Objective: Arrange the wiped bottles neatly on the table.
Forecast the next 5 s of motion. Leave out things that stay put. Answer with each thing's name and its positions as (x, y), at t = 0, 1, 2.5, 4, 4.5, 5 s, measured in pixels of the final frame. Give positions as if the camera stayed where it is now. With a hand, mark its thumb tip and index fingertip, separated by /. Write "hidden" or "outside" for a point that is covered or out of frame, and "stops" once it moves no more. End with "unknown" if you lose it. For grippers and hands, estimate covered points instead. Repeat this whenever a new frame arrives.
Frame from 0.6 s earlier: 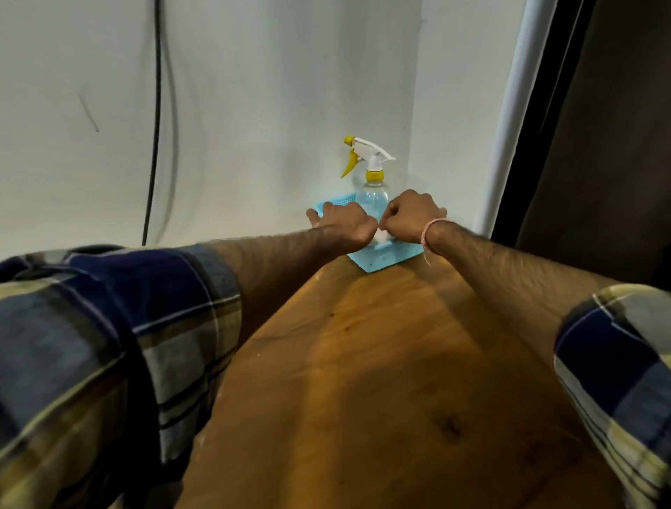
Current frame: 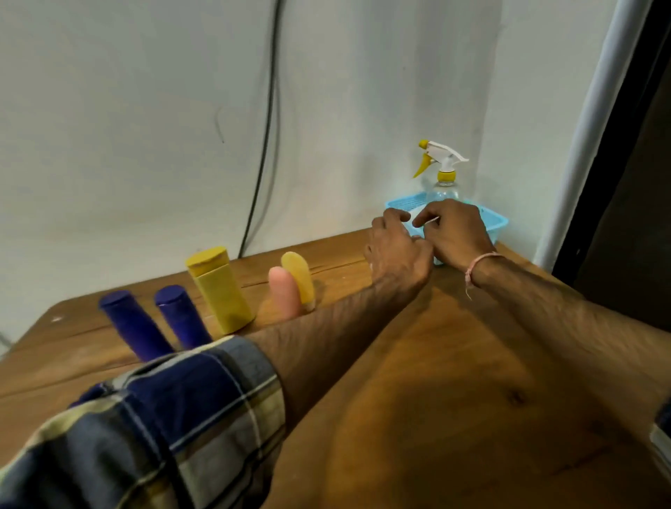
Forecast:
pink squeeze tube: (284, 292) (287, 301) (280, 234) stops
yellow squeeze tube with white cap: (300, 278) (304, 277) (302, 230) (269, 237) stops
flat yellow bottle: (220, 291) (220, 291) (220, 291) (190, 251) stops
dark blue bottle: (185, 318) (185, 318) (185, 318) (185, 318) (232, 266) (217, 241)
left hand: (417, 241)/(405, 216) (280, 287)/(287, 267) (281, 213)/(277, 199) (177, 245)/(188, 220) (192, 283)/(181, 251) (194, 276)/(191, 261)
right hand: (429, 222)/(414, 221) (296, 284)/(298, 258) (301, 237)/(316, 214) (175, 395)/(199, 309) (222, 299)/(236, 269) (217, 271)/(231, 246)

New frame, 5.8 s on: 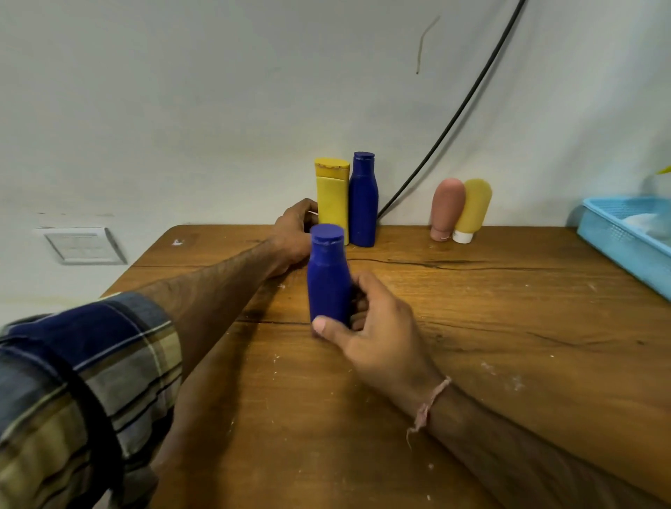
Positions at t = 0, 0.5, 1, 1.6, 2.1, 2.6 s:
pink squeeze tube: (447, 209) (447, 209) (447, 209) (438, 209) (409, 211) (408, 210)
dark blue bottle: (329, 280) (396, 201) (385, 199) stops
right hand: (309, 320)/(331, 279) (381, 228)/(400, 213) (387, 236)/(400, 210) (438, 194)/(439, 175) (400, 199)/(411, 178) (441, 189)/(469, 155)

